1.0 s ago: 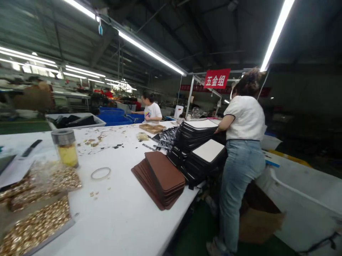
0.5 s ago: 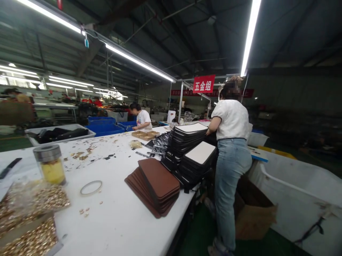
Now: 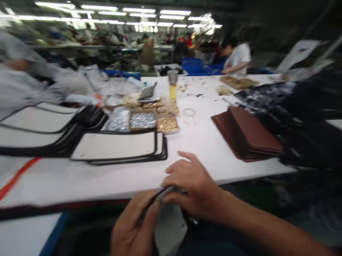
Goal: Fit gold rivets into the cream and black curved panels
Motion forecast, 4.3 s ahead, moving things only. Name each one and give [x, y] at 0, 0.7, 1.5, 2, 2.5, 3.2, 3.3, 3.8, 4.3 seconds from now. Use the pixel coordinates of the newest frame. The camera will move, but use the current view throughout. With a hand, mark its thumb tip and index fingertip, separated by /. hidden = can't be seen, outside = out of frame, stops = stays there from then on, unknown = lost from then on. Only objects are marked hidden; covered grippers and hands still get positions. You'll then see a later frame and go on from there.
cream and black curved panel with brown back: [170, 224] [161, 234] [177, 223] [177, 223] [176, 218] [178, 216] [178, 218] [173, 214] [173, 216]
right hand: [154, 208]/[157, 193] [167, 210]/[165, 209] [187, 231]/[180, 230] [188, 232]/[181, 228] [181, 224]/[180, 222] [189, 225]/[182, 226] [189, 224]/[183, 226] [178, 222]/[178, 221] [179, 226]/[177, 224]

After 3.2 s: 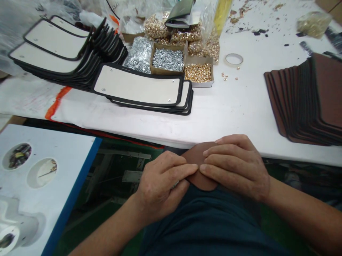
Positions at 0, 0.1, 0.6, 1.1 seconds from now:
left hand: [185, 176]/[198, 169] [183, 176]/[197, 169] [181, 174]/[192, 165] [179, 176]/[194, 170]
right hand: [213, 175]/[203, 173] [213, 174]/[204, 173] [199, 169]/[198, 168] [197, 172]/[195, 169]

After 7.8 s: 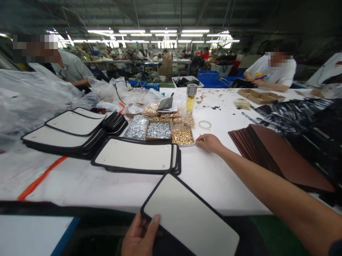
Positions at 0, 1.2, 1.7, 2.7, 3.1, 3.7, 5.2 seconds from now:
cream and black curved panel with brown back: hidden [202, 231] [203, 240] [207, 247] [211, 239] [210, 240] [195, 253]
small gold rivet: hidden [194, 191] hidden hidden hidden hidden outside
right hand: [196, 141]/[198, 139] [196, 187]/[194, 184] outside outside [187, 249]/[182, 252] [182, 248]/[179, 253] outside

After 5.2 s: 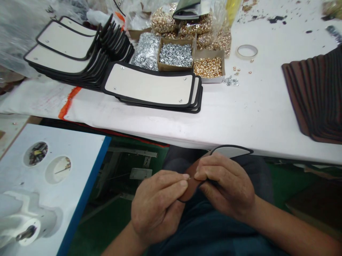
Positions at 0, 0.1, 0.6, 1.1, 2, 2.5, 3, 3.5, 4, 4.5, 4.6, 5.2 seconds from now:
cream and black curved panel with brown back: [206, 167] [206, 169] [193, 154] [173, 143] [201, 151] [207, 157] [206, 154] [191, 154] [190, 156] [190, 156] [191, 157] [199, 156]
small gold rivet: hidden hidden hidden hidden [240, 99] [254, 168] [223, 167] hidden hidden hidden [200, 142] hidden
left hand: [181, 191]/[192, 187] [182, 191]/[194, 188] [173, 161]/[172, 158] [152, 118]/[145, 111] [188, 147]/[199, 145] [192, 159]/[204, 158] [193, 158]/[202, 156] [199, 143]/[199, 142] [200, 143]/[200, 143] [199, 145]/[203, 141] [198, 145]/[204, 141] [191, 158]/[201, 156]
right hand: [197, 179]/[196, 179] [198, 180]/[196, 179] [213, 144]/[214, 148] [215, 111]/[206, 125] [243, 92]/[241, 95] [251, 172]/[255, 170] [221, 167]/[222, 164] [204, 145]/[198, 148] [201, 146]/[199, 145] [202, 144]/[198, 146] [203, 142]/[206, 142] [206, 155]/[205, 151]

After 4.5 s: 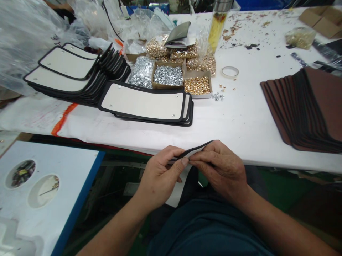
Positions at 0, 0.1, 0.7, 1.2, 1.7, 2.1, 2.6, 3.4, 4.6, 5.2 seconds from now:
cream and black curved panel with brown back: [183, 172] [183, 172] [191, 171] [184, 165] [197, 162] [203, 171] [208, 174] [187, 183] [215, 174] [214, 175]
left hand: [190, 160]/[194, 156] [190, 160]/[195, 156] [184, 173]/[192, 171] [175, 165]/[177, 156] [165, 164]/[163, 159] [165, 161]/[164, 159] [170, 173]/[171, 169] [174, 187]/[180, 190] [185, 189]/[186, 189] [187, 191]/[188, 192]
right hand: [193, 159]/[190, 161] [194, 157]/[197, 158] [197, 170]/[195, 166] [210, 157]/[210, 158] [235, 119]/[235, 125] [221, 94]/[223, 91] [224, 96]/[224, 98] [211, 193]/[211, 196] [195, 189]/[191, 191] [194, 195]/[185, 195]

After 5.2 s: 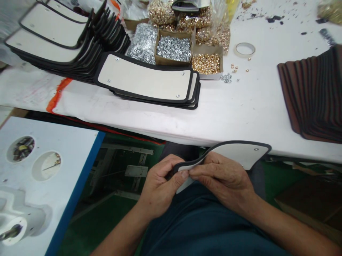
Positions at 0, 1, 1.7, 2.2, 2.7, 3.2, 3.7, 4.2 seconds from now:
cream and black curved panel with brown back: [219, 156] [224, 158] [213, 162] [197, 164] [185, 159] [177, 156] [176, 163] [190, 174]
small gold rivet: hidden [194, 173] [195, 177] [226, 148] hidden hidden hidden hidden
small gold rivet: hidden hidden hidden hidden hidden [245, 78] [214, 155] hidden
left hand: [189, 171]/[190, 172] [188, 175]/[196, 171] [181, 185]/[196, 188] [179, 171]/[181, 165] unknown
right hand: [196, 174]/[187, 174] [197, 169]/[200, 156] [205, 178]/[200, 180] [227, 151]/[227, 151] [243, 72]/[241, 75] [239, 80]/[235, 81] [215, 158]/[208, 147] [215, 171]/[209, 166]

